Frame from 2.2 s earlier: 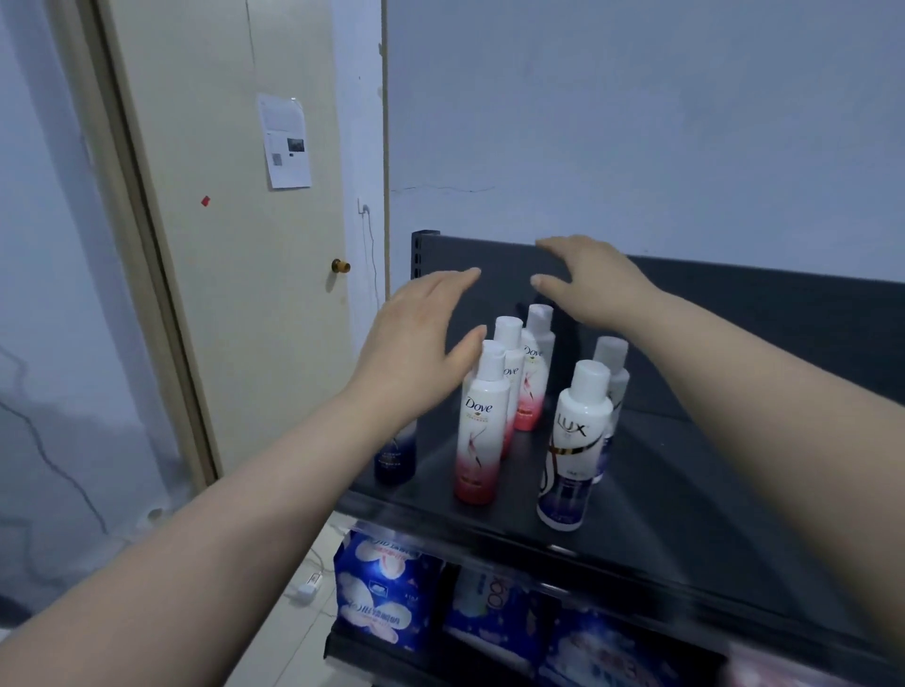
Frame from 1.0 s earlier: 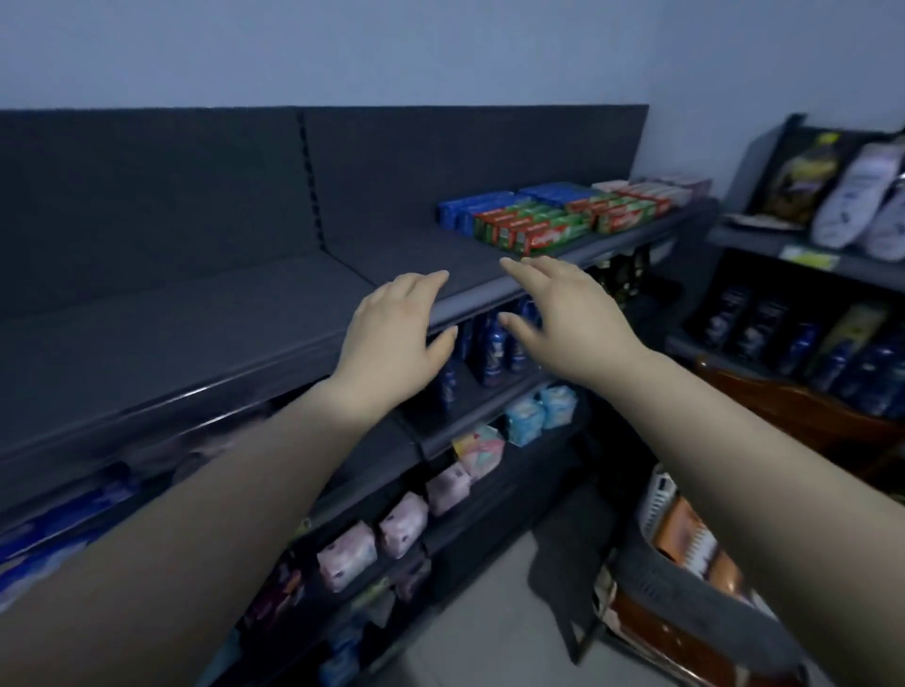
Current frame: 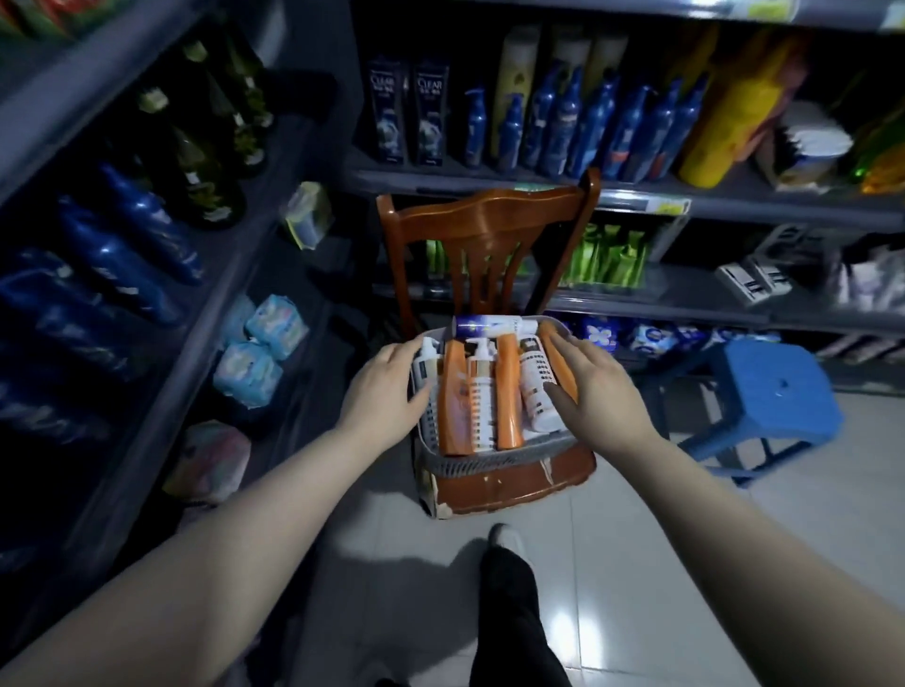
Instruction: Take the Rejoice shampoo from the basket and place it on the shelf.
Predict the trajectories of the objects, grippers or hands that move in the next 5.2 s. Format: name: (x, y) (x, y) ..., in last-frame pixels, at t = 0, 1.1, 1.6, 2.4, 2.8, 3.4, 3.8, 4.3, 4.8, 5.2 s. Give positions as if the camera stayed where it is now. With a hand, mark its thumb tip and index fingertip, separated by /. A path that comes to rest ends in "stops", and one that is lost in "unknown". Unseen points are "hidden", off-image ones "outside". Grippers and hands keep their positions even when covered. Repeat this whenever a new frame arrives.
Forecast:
white and blue Dove bottle: (491, 327) (491, 326) (502, 311) (505, 325) (484, 312) (369, 295) (118, 553) hidden hidden hidden
orange Rejoice shampoo bottle: (560, 364) (560, 364) (564, 347) (566, 348) (580, 310) (507, 252) (308, 402) hidden hidden hidden
left hand: (429, 381)/(416, 335) (480, 332)/(479, 312) (492, 330)/(481, 306) (504, 347)/(491, 328) (500, 312)/(485, 308) (373, 278)/(380, 283) (101, 535)/(105, 495) unknown
right hand: (545, 381)/(554, 332) (526, 334)/(520, 310) (555, 365)/(573, 350) (559, 363)/(575, 345) (571, 332)/(580, 318) (496, 270)/(485, 253) (297, 418)/(272, 375) unknown

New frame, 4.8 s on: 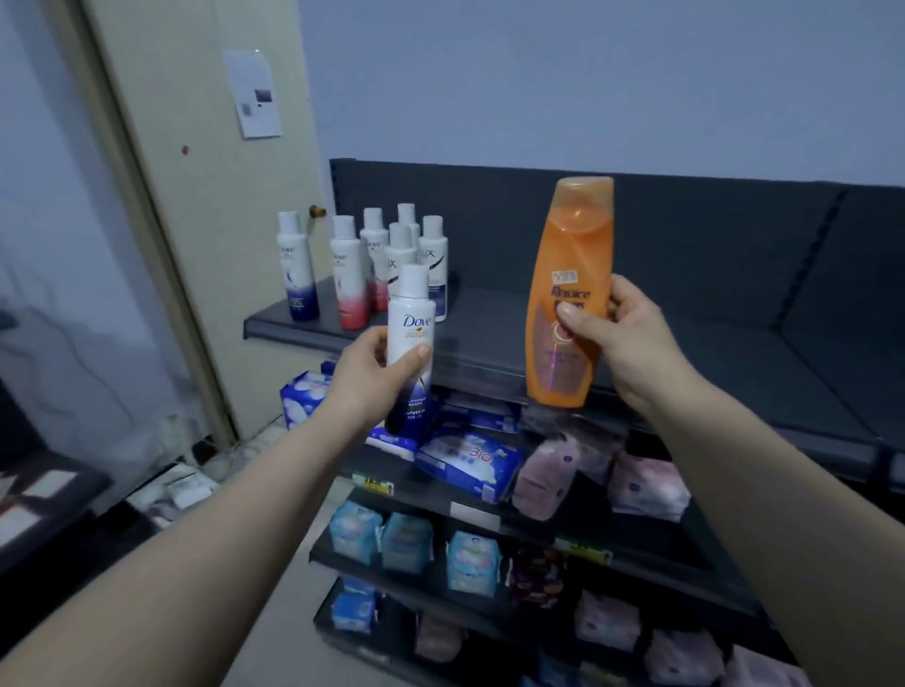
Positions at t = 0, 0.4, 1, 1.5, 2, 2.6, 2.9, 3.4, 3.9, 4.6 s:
white and blue Dove bottle: (410, 351) (365, 326) (388, 274) (320, 127) (323, 211) (336, 254) (336, 254) (336, 254) hidden hidden
orange Rejoice shampoo bottle: (570, 293) (484, 261) (462, 287) stops
left hand: (425, 347)/(411, 340) (371, 323)/(364, 311) (390, 274)/(393, 261) (264, 139)/(273, 135) (255, 224)/(258, 215) (266, 211)/(270, 199) (291, 181)/(290, 153) (484, 262)/(483, 220) (762, 422)/(773, 367) outside
right hand: (557, 312)/(569, 286) (475, 274)/(488, 253) (451, 196)/(451, 161) (325, 62)/(323, 49) (321, 179)/(318, 169) (311, 180)/(321, 165) (343, 167)/(349, 134) (528, 268)/(545, 212) (848, 465)/(888, 400) outside

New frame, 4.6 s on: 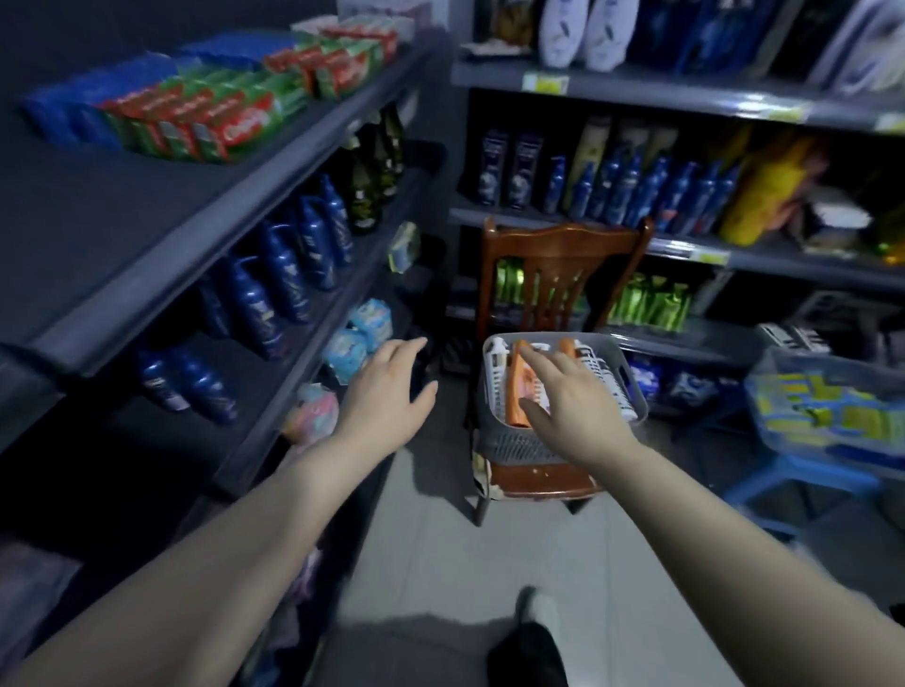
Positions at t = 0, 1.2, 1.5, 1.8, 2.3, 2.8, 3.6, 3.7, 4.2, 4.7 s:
orange Rejoice shampoo bottle: (520, 385) (522, 376) (522, 380) (523, 380) (511, 368) (487, 328) (34, 486) outside hidden hidden
orange Rejoice shampoo bottle: (567, 351) (567, 351) (565, 354) (565, 348) (560, 356) (566, 292) (230, 255) (8, 295) hidden hidden
left hand: (430, 381)/(417, 338) (531, 377)/(514, 367) (532, 378)/(513, 368) (536, 378)/(519, 371) (518, 374)/(506, 359) (500, 332)/(473, 324) (88, 439)/outside outside unknown
right hand: (522, 398)/(522, 345) (569, 356)/(576, 338) (562, 352)/(560, 341) (558, 349)/(554, 338) (549, 372)/(546, 359) (544, 308)/(546, 286) (174, 229)/(117, 122) outside unknown

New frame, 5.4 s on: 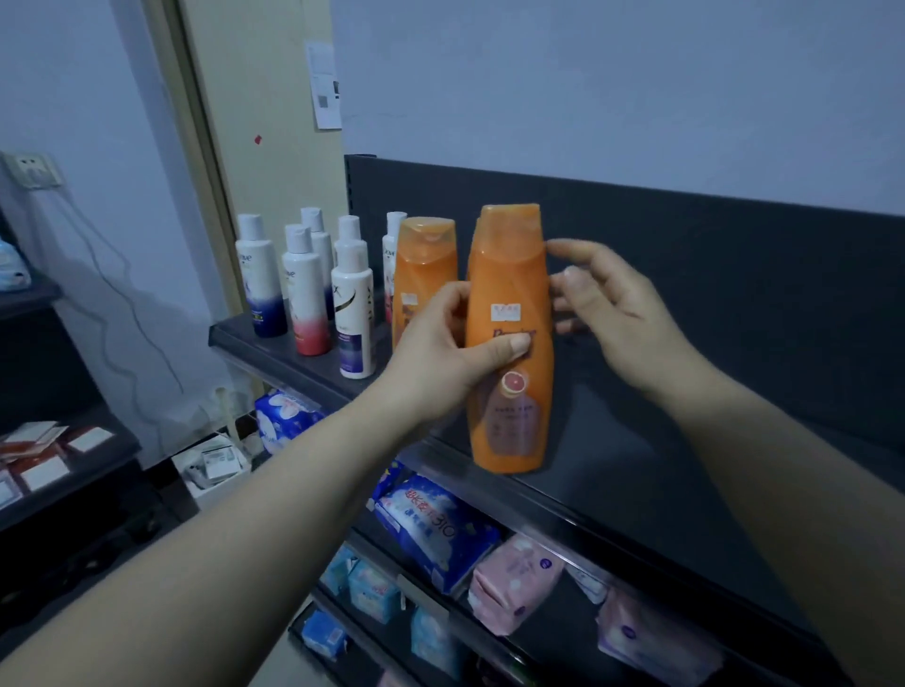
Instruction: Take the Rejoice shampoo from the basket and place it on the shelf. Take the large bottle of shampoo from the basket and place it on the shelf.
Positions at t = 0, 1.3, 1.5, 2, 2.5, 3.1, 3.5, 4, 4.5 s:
orange Rejoice shampoo bottle: (509, 340) (548, 283) stops
left hand: (527, 346)/(497, 303) (540, 417)/(542, 345) (569, 450)/(572, 369) outside unknown
right hand: (555, 268)/(544, 247) (583, 368)/(605, 317) (635, 437)/(665, 377) outside unknown

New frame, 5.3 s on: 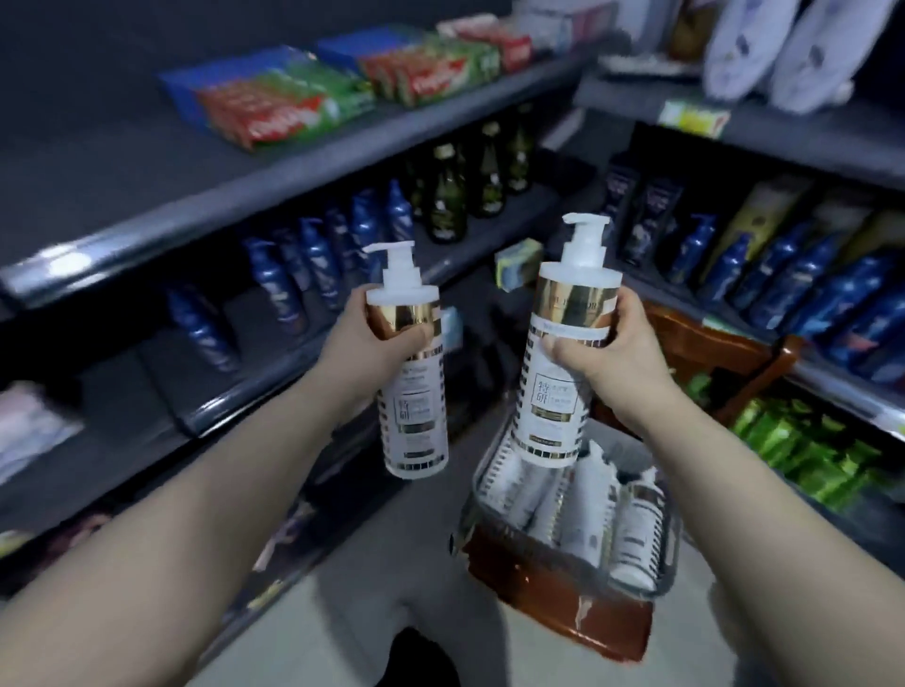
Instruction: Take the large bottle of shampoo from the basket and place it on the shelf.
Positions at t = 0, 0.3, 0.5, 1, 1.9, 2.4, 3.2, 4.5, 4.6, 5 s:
large white and gold pump bottle: (410, 368) (149, 340) outside outside outside outside outside stops
large white and gold pump bottle: (564, 354) (354, 283) (121, 229) outside outside outside outside stops
left hand: (427, 326)/(398, 295) (167, 278)/(113, 243) outside unknown
right hand: (546, 344)/(586, 292) (333, 276)/(375, 196) (94, 230)/(158, 121) outside outside outside outside (612, 472)/(627, 438) (603, 479)/(618, 445) (569, 473)/(585, 449)

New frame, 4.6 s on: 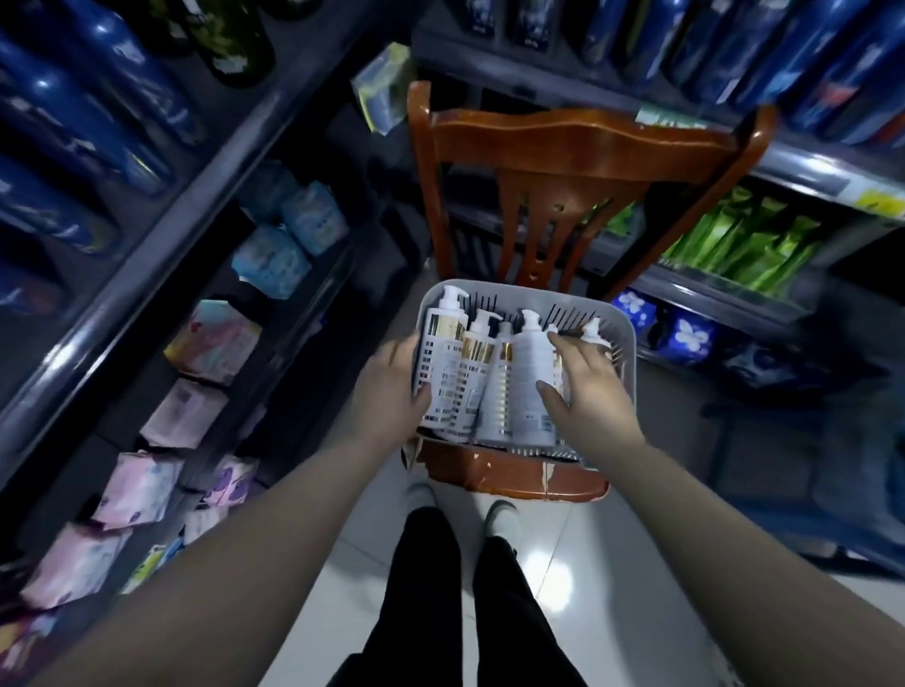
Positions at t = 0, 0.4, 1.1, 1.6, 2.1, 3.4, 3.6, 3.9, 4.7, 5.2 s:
large white and gold pump bottle: (440, 360) (440, 360) (440, 360) (430, 354) (313, 316) hidden hidden hidden hidden hidden
large white and gold pump bottle: (471, 375) (471, 375) (470, 373) (470, 369) (435, 241) hidden hidden hidden hidden hidden
left hand: (433, 383)/(425, 331) (462, 332)/(441, 289) (464, 331)/(444, 290) (450, 327)/(430, 287) (313, 269)/(270, 206) unknown
right hand: (542, 380)/(553, 329) (502, 367)/(515, 330) (476, 346)/(492, 323) (455, 345)/(469, 330) (419, 221)/(453, 201) unknown

